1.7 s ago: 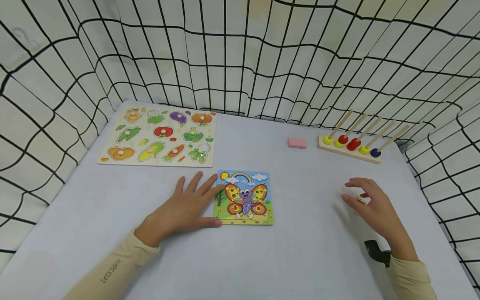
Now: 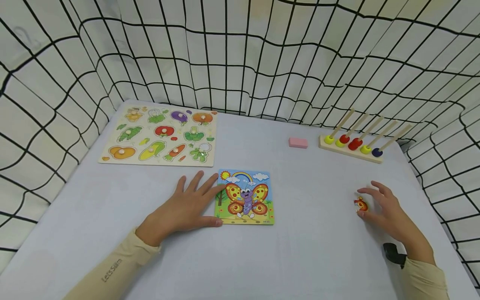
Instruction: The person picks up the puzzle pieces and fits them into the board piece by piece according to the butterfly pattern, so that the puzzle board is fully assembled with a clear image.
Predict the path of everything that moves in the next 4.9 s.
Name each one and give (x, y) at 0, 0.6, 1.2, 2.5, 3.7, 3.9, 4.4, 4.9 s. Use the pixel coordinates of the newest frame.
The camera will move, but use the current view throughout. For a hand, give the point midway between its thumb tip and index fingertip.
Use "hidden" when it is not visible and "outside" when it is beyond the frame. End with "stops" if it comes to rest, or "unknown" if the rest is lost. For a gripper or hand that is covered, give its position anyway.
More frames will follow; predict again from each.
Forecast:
butterfly wing puzzle piece: (361, 205) (362, 205) (363, 206) (362, 203) (306, 198) (297, 200) (282, 200) (265, 205)
right hand: (346, 202) (345, 205) (346, 206) (352, 198) (296, 193) (287, 195) (273, 198) (258, 201)

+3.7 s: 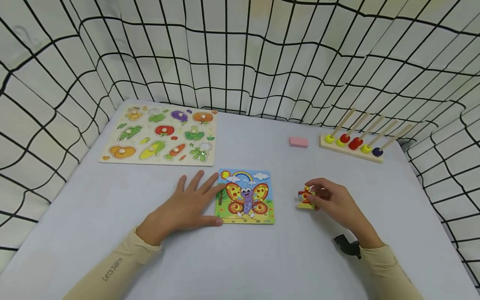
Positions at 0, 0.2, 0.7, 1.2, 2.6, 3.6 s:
butterfly wing puzzle piece: (307, 197) (297, 199) (282, 199) (266, 205) (260, 208) (260, 208)
right hand: (296, 192) (287, 194) (273, 197) (258, 201) (254, 205) (253, 205)

